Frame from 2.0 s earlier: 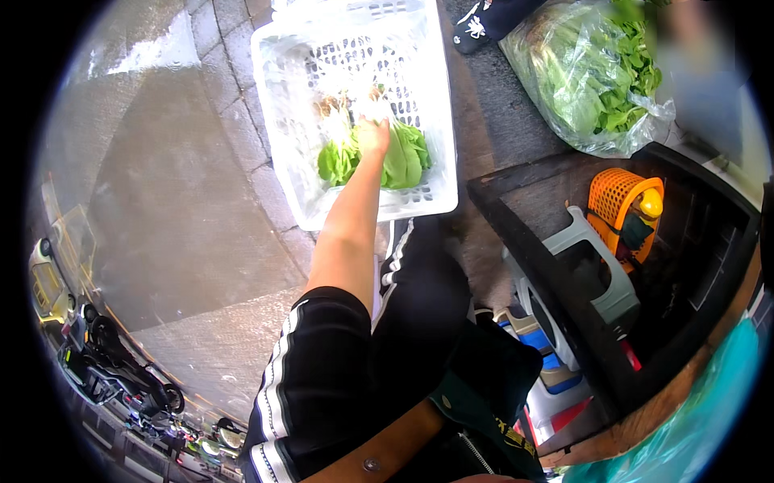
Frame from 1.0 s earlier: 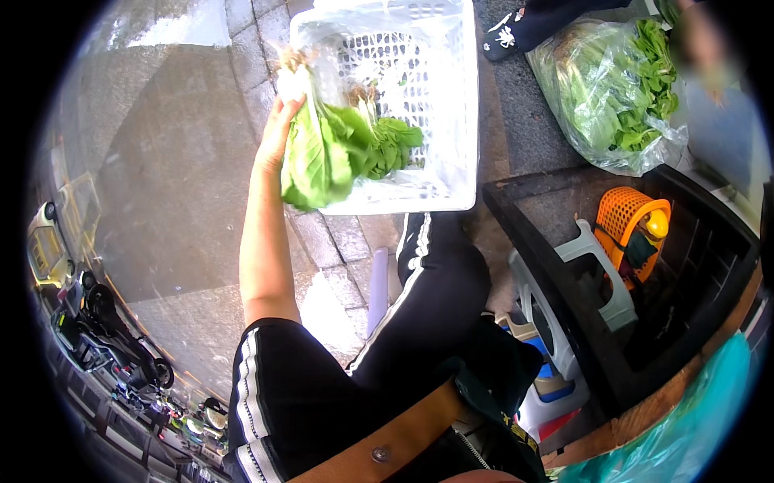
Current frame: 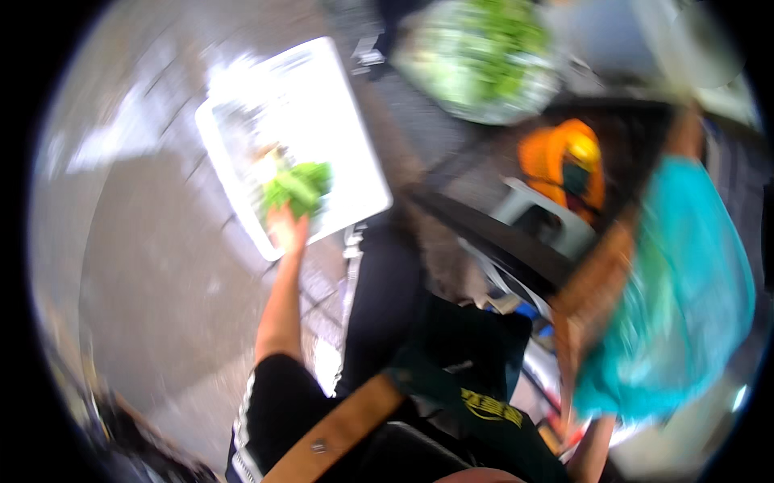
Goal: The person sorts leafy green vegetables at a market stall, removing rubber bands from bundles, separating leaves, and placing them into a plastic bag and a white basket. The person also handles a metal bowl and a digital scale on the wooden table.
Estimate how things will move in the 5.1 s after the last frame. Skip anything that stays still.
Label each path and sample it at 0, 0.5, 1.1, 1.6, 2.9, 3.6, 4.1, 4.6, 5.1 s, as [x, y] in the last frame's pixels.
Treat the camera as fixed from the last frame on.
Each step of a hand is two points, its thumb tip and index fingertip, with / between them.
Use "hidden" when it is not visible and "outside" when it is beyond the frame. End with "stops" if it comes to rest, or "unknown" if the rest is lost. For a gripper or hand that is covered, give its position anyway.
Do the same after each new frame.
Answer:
loose bunch of leafy greens with roots: hidden [616, 341] [626, 330] [634, 347] [612, 343] [597, 324] [621, 321] [598, 347] [631, 337]
left hand: [304, 217]/[286, 202] [234, 243]/[187, 212] [647, 367]/[652, 337] [687, 369]/[687, 354] [674, 367]/[666, 354] [662, 348]/[662, 328] [679, 344]/[680, 321] [683, 376]/[683, 345] [688, 383]/[689, 350]

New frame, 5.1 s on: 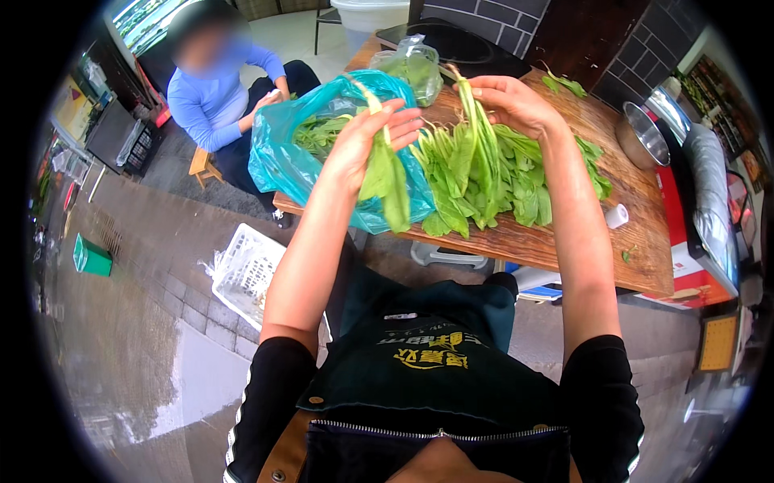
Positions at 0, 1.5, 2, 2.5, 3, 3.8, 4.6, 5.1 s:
loose bunch of leafy greens with roots: [382, 163] [320, 194] [359, 189] [373, 184] [357, 192] [311, 216] [389, 212] [394, 209]
left hand: [392, 107]/[405, 103] [322, 123]/[344, 122] [374, 123]/[382, 127] [395, 124]/[397, 121] [376, 141]/[385, 136] [309, 152]/[315, 149] [403, 144]/[415, 142] [408, 144]/[414, 138]
right hand: [471, 93]/[458, 92] [428, 142]/[437, 131] [439, 145]/[439, 129] [411, 118]/[411, 125] [381, 133]/[380, 134] [436, 150]/[433, 139] [412, 132]/[415, 136] [415, 130]/[407, 133]

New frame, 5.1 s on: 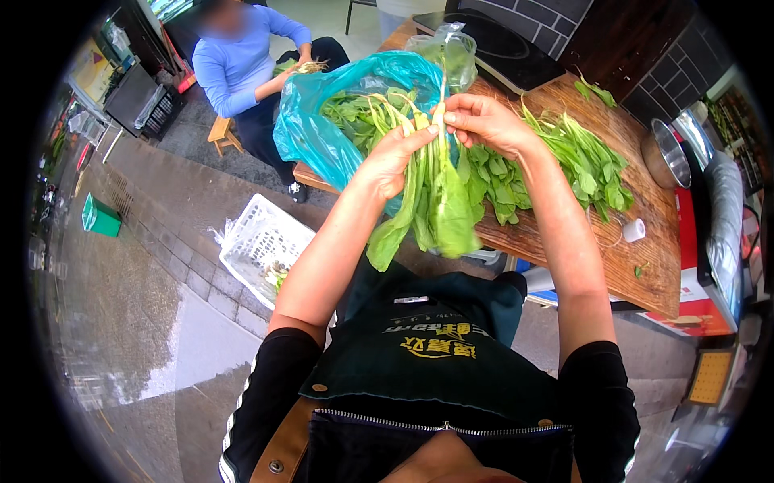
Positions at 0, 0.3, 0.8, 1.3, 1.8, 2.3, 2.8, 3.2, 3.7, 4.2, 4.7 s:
loose bunch of leafy greens with roots: [417, 193] [420, 193] [421, 194] [343, 207] [324, 195] [336, 177] [346, 180] [366, 183] [338, 161] [323, 165] [329, 154]
left hand: [438, 128]/[444, 123] [440, 130]/[439, 122] [440, 140]/[443, 135] [354, 144]/[368, 143] [326, 142]/[329, 138] [346, 115]/[351, 113] [373, 114]/[374, 124] [379, 114]/[384, 123] [320, 78]/[324, 83] [341, 89]/[340, 87] [343, 76]/[350, 81]
right hand: [446, 116]/[438, 118] [442, 118]/[442, 123] [444, 131]/[445, 135] [413, 66]/[406, 70] [392, 112]/[399, 101] [351, 117]/[348, 117] [377, 133]/[377, 142] [392, 129]/[387, 139] [405, 87]/[411, 83] [389, 96]/[394, 94] [400, 53]/[403, 61]

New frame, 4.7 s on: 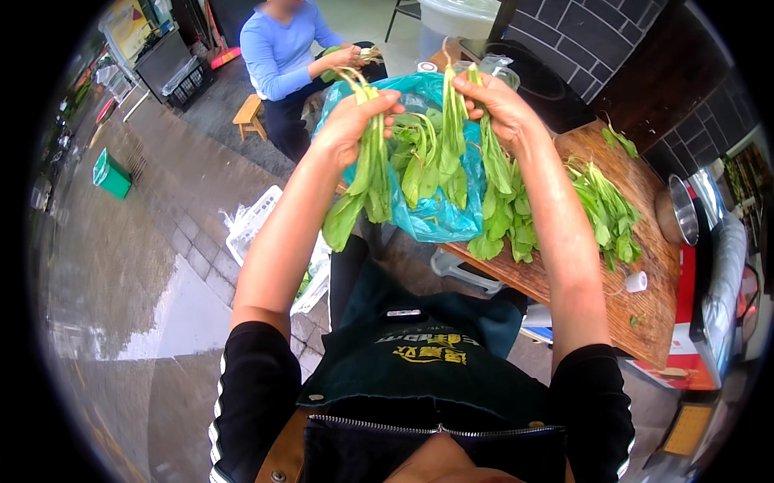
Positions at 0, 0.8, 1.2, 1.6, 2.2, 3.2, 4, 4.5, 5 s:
loose bunch of leafy greens with roots: [366, 167] [364, 182] [378, 232] [360, 195] [379, 156] [368, 156] [360, 180] [352, 192] [356, 188]
short leafy green sprig: [490, 139] [452, 125] [426, 204] [458, 122] [482, 107] [463, 125] [605, 83] [583, 116] [672, 241]
left hand: [394, 93]/[398, 98] [396, 122]/[398, 125] [407, 182]/[405, 179] [388, 124]/[388, 126] [406, 86]/[394, 71] [419, 95]/[419, 99] [398, 121]/[387, 105] [379, 116]/[374, 106] [383, 111]/[381, 102]
right hand: [453, 82]/[454, 89] [428, 119]/[427, 117] [423, 207]/[421, 194] [442, 122]/[450, 122] [451, 69]/[450, 68] [435, 112]/[427, 103] [582, 64]/[580, 57] [595, 80]/[591, 84] [673, 206]/[681, 205]

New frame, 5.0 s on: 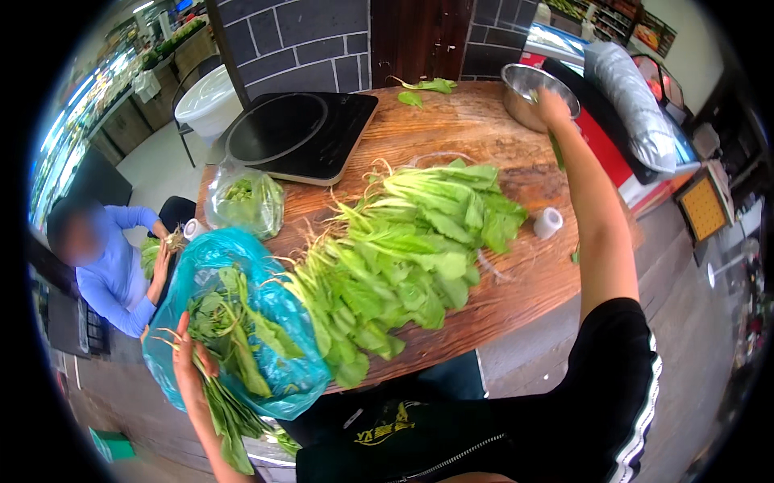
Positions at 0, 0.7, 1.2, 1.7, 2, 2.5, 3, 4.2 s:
loose bunch of leafy greens with roots: [227, 405] [240, 371] [231, 376] [221, 349] [224, 372] [219, 338] [218, 427] [259, 411]
stainless steel bowl: [537, 97] [538, 96] [531, 124] [541, 129] stops
small leafy green stalk with root: [431, 86] [431, 86] [431, 86] [431, 86] [412, 83] [368, 74] [190, 366] [303, 397]
short leafy green sprig: [555, 142] [586, 136] [596, 151] [561, 135] [561, 135] [561, 135] hidden hidden
left hand: [184, 333]/[181, 313] [202, 306]/[207, 293] [186, 309]/[191, 297] [183, 292]/[190, 286] [182, 317]/[190, 313] [185, 279]/[194, 272] [173, 354]/[179, 352] [241, 351]/[241, 345]
right hand: [529, 102]/[537, 93] [544, 109]/[544, 105] [553, 137]/[550, 126] [430, 87]/[440, 85] [427, 89]/[429, 85] [387, 77]/[383, 79] [212, 295]/[206, 288] [254, 366]/[257, 364]

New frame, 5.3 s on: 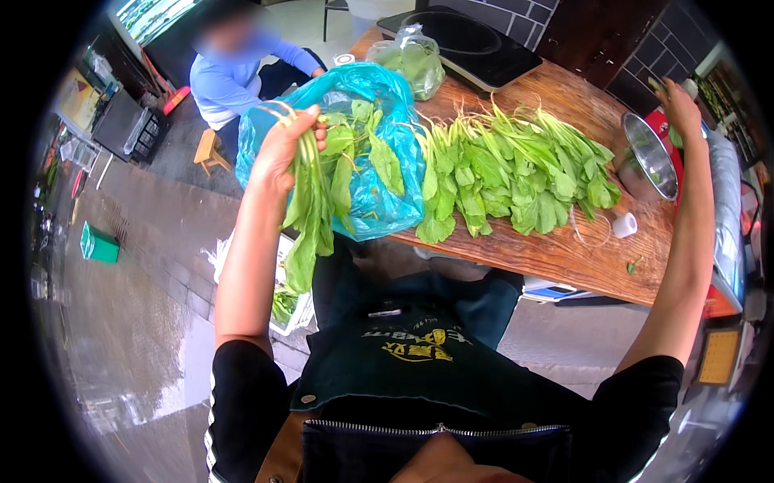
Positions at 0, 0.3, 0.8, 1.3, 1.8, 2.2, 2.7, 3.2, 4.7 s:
loose bunch of leafy greens with roots: [310, 193] [311, 204] [330, 214] [361, 212] [361, 213] [361, 211] [334, 202] [336, 209] [351, 213]
small leafy green stalk with root: [671, 121] [638, 157] hidden hidden hidden hidden hidden hidden hidden
slender pale-stemmed leafy stalk: hidden hidden [432, 151] [439, 173] [431, 181] [431, 180] [567, 75] hidden hidden
left hand: [308, 110]/[306, 122] [318, 116]/[310, 123] [341, 132]/[347, 123] [393, 130]/[391, 140] [398, 129]/[394, 145] [396, 133]/[391, 144] [333, 116]/[339, 120] [338, 130]/[340, 129] [375, 138]/[372, 144]
right hand: [647, 76]/[650, 65] [466, 114]/[470, 108] [433, 119]/[434, 125] [404, 143]/[392, 160] [406, 142]/[391, 163] [401, 145]/[391, 164] [558, 75]/[563, 79] [451, 120]/[472, 117] [382, 140]/[378, 153]

